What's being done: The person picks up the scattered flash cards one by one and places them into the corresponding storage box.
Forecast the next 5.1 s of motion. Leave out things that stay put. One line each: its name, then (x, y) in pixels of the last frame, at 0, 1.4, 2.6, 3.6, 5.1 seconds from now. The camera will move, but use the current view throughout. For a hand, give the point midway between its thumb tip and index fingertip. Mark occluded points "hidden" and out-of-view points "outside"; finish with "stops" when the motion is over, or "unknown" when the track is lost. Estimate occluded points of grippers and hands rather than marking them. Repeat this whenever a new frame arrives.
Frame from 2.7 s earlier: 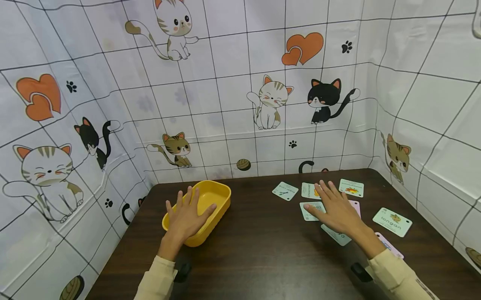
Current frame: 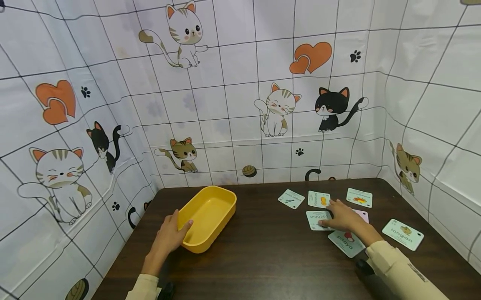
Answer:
green coconut flash card: (319, 220) (315, 217) (296, 205) (268, 199) (236, 199)
right hand: (324, 215) (323, 209) (305, 198) (277, 192) (246, 192)

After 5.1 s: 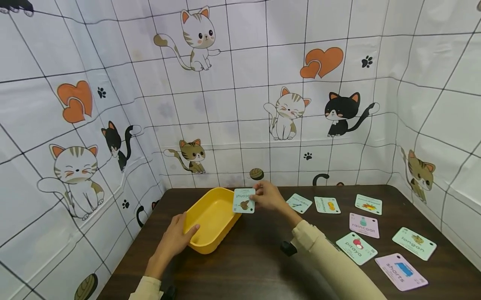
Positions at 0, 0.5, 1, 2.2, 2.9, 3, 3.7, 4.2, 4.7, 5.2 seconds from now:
green coconut flash card: (244, 201) (236, 202) (228, 205) (218, 211) (215, 214) (215, 214) (217, 219) (214, 228) stops
right hand: (254, 195) (245, 195) (237, 199) (228, 205) (224, 206) (223, 207) (221, 209) (224, 205) (232, 200) (254, 190)

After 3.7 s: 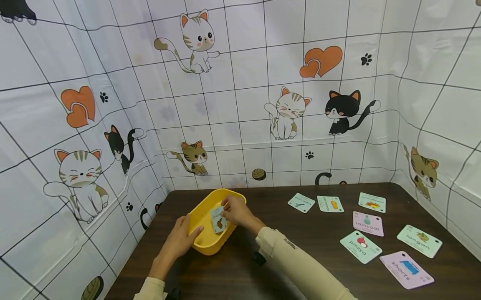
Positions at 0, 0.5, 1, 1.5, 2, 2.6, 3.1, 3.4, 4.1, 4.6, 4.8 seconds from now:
right hand: (223, 210) (226, 206) (234, 201) (256, 190) (279, 198) (306, 205) (321, 208) (327, 210) (339, 211) (343, 212) (345, 215)

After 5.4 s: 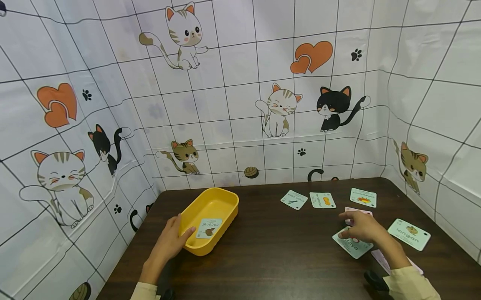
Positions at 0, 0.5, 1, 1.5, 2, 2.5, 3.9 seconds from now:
green pitaya flash card: (352, 243) (347, 242) (345, 241) (343, 240) (343, 239) (343, 233) (333, 223)
right hand: (341, 227) (342, 233) (337, 224) (337, 231) (341, 234) (342, 223) (336, 207)

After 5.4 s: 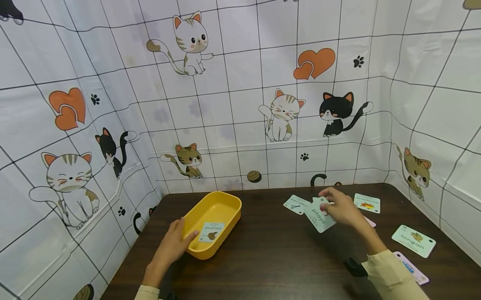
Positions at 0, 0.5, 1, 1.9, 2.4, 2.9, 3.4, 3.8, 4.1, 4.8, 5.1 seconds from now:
green pitaya flash card: (320, 215) (297, 210) (274, 210) (240, 209) (229, 213) (216, 217) (209, 225) (205, 230) (203, 232) (202, 233) (201, 238)
right hand: (322, 201) (299, 198) (276, 197) (243, 196) (231, 200) (220, 204) (212, 213) (207, 218) (206, 220) (204, 222) (203, 222)

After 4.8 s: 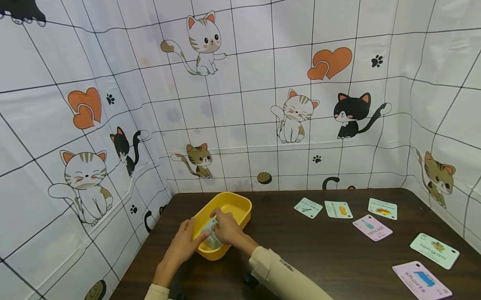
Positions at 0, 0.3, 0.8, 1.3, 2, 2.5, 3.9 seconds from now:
right hand: (214, 222) (213, 223) (217, 219) (224, 213) (242, 205) (264, 204) (309, 201)

